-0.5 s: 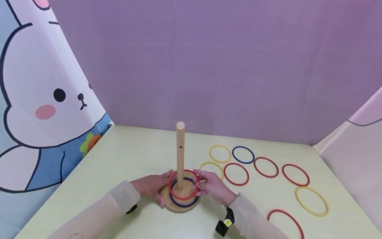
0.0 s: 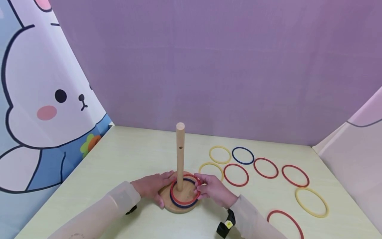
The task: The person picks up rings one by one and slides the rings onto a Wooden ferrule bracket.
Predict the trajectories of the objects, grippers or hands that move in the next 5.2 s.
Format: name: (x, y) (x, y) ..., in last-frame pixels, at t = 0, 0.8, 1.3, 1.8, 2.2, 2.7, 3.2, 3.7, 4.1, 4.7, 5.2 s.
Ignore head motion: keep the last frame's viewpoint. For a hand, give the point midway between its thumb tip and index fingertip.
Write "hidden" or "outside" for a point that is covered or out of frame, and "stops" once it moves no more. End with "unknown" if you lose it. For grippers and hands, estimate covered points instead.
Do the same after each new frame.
right hand: (194, 181) (195, 183) (193, 185) (193, 185) (192, 185) (191, 187) (191, 188) (197, 186) (212, 186) (236, 193) (261, 205)

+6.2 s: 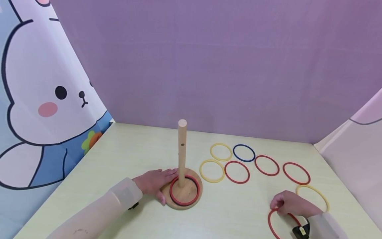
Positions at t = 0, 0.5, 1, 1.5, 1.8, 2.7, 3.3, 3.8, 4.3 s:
red plastic ring: (286, 226) (284, 225) (273, 221) (268, 219) (262, 212) (241, 193) (226, 180) (217, 167) (215, 149)
right hand: (276, 214) (275, 213) (272, 209) (271, 209) (265, 203) (246, 184) (231, 171) (224, 159) (223, 144)

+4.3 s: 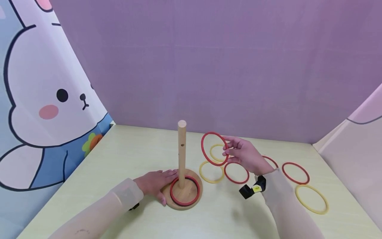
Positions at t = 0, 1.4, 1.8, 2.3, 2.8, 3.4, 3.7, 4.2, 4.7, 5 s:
red plastic ring: (215, 149) (198, 131) (191, 132) (185, 136) (183, 141) (183, 145) (182, 147) (183, 154) (182, 161) (183, 165)
right hand: (223, 145) (210, 128) (204, 129) (199, 131) (196, 134) (195, 138) (195, 140) (195, 146) (194, 154) (193, 158)

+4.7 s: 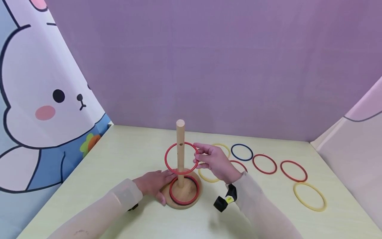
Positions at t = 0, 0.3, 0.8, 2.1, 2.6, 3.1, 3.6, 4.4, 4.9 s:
red plastic ring: (182, 158) (182, 162) (182, 168) (181, 180) (183, 184) (185, 187) (186, 192) (185, 193) (188, 190)
right hand: (193, 150) (193, 154) (192, 160) (186, 170) (183, 173) (182, 174) (182, 177) (182, 182) (186, 179)

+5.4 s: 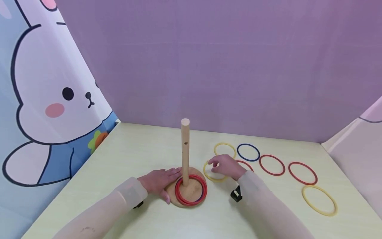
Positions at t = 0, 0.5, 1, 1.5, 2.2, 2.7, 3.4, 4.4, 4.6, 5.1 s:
red plastic ring: (241, 171) (241, 171) (241, 171) (241, 171) (240, 172) (240, 172) (239, 174) (241, 178) stops
right hand: (208, 169) (226, 174) (246, 179) (251, 173) (250, 173) (248, 172) (247, 174) (247, 172) stops

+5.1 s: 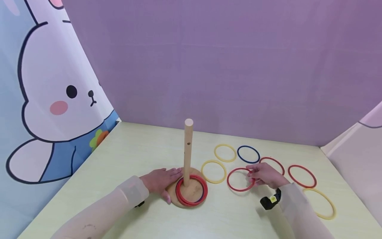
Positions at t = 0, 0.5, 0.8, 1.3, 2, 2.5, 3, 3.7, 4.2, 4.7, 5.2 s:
red plastic ring: (241, 179) (238, 172) (234, 163) (227, 148) (218, 124) (213, 115) (211, 108) (198, 116) (192, 118) (187, 123) (186, 129)
right hand: (247, 173) (244, 165) (240, 158) (236, 141) (229, 117) (226, 109) (224, 104) (211, 110) (205, 112) (199, 115) (198, 119)

